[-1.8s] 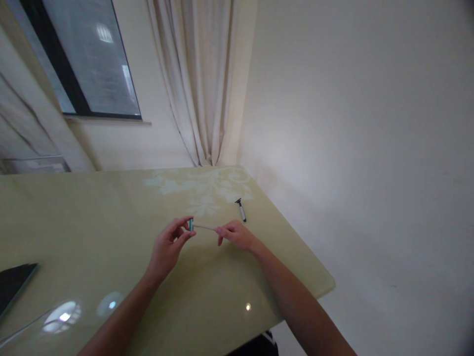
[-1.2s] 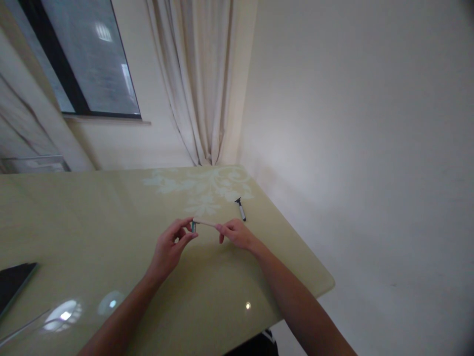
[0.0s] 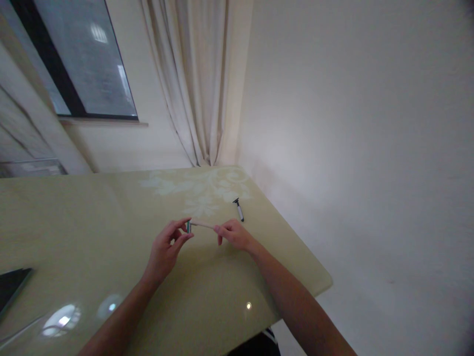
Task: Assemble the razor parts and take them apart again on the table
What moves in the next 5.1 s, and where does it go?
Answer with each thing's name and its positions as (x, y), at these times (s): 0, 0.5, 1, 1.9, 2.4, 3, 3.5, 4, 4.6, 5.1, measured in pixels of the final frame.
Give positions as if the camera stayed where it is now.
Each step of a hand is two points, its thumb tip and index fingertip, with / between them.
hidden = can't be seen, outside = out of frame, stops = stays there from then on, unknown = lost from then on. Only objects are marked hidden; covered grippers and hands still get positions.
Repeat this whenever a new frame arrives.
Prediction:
small green razor cartridge: (189, 227) (214, 224) (227, 209) (227, 211) (229, 211) (229, 211) (229, 211) (229, 211) (200, 217) (150, 223)
white toothbrush: (210, 227) (245, 191) (248, 201) (252, 207) stops
left hand: (191, 231)/(191, 220) (216, 227)/(215, 219) (229, 212)/(226, 207) (228, 213)/(225, 208) (215, 230)/(215, 238) (200, 250)/(201, 256) (197, 260)/(193, 268) (215, 223)/(216, 213) (199, 219)/(197, 216) (154, 223)/(149, 221)
right hand: (211, 229)/(218, 246) (244, 196)/(242, 199) (247, 204)/(245, 210) (253, 210)/(250, 209) (233, 205)/(228, 209) (182, 247)/(188, 246) (176, 274)/(188, 247) (238, 203)/(238, 207) (239, 212)/(237, 212) (237, 210)/(235, 209)

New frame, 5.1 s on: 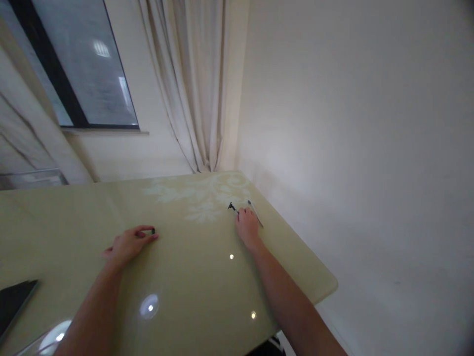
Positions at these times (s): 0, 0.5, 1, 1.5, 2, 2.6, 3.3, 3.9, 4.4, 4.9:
white toothbrush: (256, 214) (256, 214) (256, 214) (254, 212) (188, 224) stops
black and silver razor handle: (236, 212) (172, 224) (170, 227) (171, 230) (171, 230) (171, 230) (167, 230) (172, 220) (220, 219) (214, 235)
small green razor cartridge: (230, 205) (167, 216) (168, 217) (168, 217) (168, 217) (168, 217) (165, 217) (170, 206) (218, 205) (201, 226)
left hand: (156, 231)/(152, 230) (155, 232)/(150, 230) (154, 231)/(151, 229) (153, 225)/(148, 229) (129, 229)/(133, 238) (137, 226)/(136, 238) (176, 230)/(166, 245) (175, 228)/(169, 236) (197, 226)/(197, 235) (207, 233)/(208, 220)
right hand: (239, 215)/(237, 214) (175, 229)/(175, 227) (165, 232)/(172, 227) (256, 214)/(253, 209) (191, 227)/(188, 222) (203, 229)/(208, 226) (216, 218)/(226, 227) (214, 217)/(224, 228) (216, 216)/(215, 228) (209, 226)/(216, 244)

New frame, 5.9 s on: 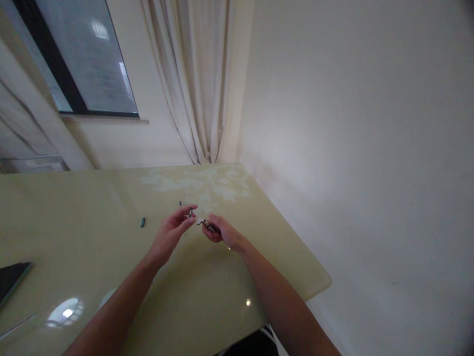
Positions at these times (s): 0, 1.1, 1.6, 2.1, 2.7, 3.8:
small green razor cartridge: (143, 222) (143, 222) (143, 222) (160, 218) (198, 222) (200, 225)
black and silver razor handle: (209, 226) (245, 203) (232, 209) (224, 214) (213, 219) (215, 217)
small green razor cartridge: (190, 213) (230, 207) stops
left hand: (195, 218)/(197, 208) (210, 211)/(210, 211) (143, 223)/(135, 215) (162, 220)/(161, 214) (198, 228)/(199, 217) (202, 231)/(203, 217)
right hand: (208, 214)/(213, 235) (247, 191)/(244, 206) (232, 195)/(231, 213) (222, 201)/(222, 217) (200, 226)/(199, 228) (202, 226)/(200, 226)

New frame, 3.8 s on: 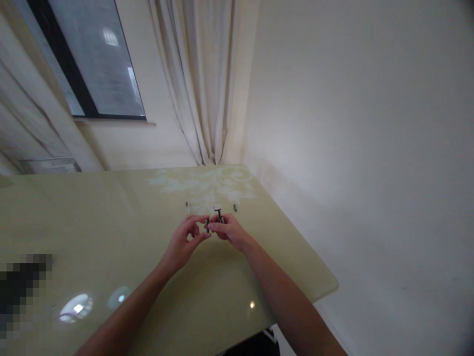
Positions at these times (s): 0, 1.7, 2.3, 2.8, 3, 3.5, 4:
small green razor cartridge: (207, 225) (211, 229) (210, 230) (207, 227) (207, 226) (202, 232) (198, 218)
black and silver razor handle: (221, 218) (222, 218) (222, 219) (222, 219) (222, 219) (217, 232) (215, 217)
left hand: (208, 231)/(209, 217) (212, 237)/(214, 221) (211, 236)/(211, 221) (210, 234)/(208, 220) (210, 234)/(208, 219) (205, 225)/(206, 237) (200, 222)/(204, 213)
right hand: (208, 226)/(206, 226) (212, 227)/(210, 230) (210, 228)/(211, 230) (208, 226)/(208, 227) (207, 226)/(207, 227) (209, 236)/(207, 229) (214, 217)/(209, 227)

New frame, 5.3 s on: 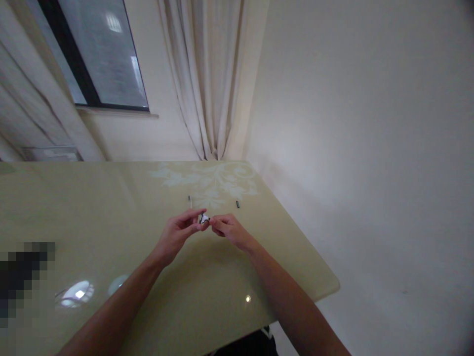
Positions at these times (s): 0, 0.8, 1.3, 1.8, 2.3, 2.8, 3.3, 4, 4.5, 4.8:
small green razor cartridge: (201, 218) (201, 218) (201, 216) (207, 209) (250, 189) (247, 196) stops
white toothbrush: (190, 205) (190, 205) (190, 205) (190, 205) (190, 205) (193, 213) (204, 202) (274, 186) (255, 189) (223, 203)
black and silver razor handle: (211, 221) (211, 220) (212, 217) (219, 211) (253, 202) stops
small green razor cartridge: (238, 204) (238, 204) (238, 204) (238, 204) (238, 204) (238, 204) (238, 204) (234, 202) (208, 221) (206, 219)
left hand: (204, 223)/(205, 211) (205, 223)/(205, 210) (204, 222)/(205, 210) (200, 217)/(201, 207) (195, 219)/(183, 226) (189, 222)/(184, 231) (194, 215)/(192, 225) (237, 206)/(234, 202) (210, 223)/(207, 219) (211, 225)/(205, 214)
right hand: (210, 219)/(202, 231) (210, 218)/(203, 230) (210, 218)/(206, 229) (215, 212)/(216, 213) (249, 195)/(249, 200) (248, 203)/(250, 202) (244, 192)/(242, 198) (257, 188)/(253, 200) (241, 191)/(239, 210) (211, 215)/(212, 221)

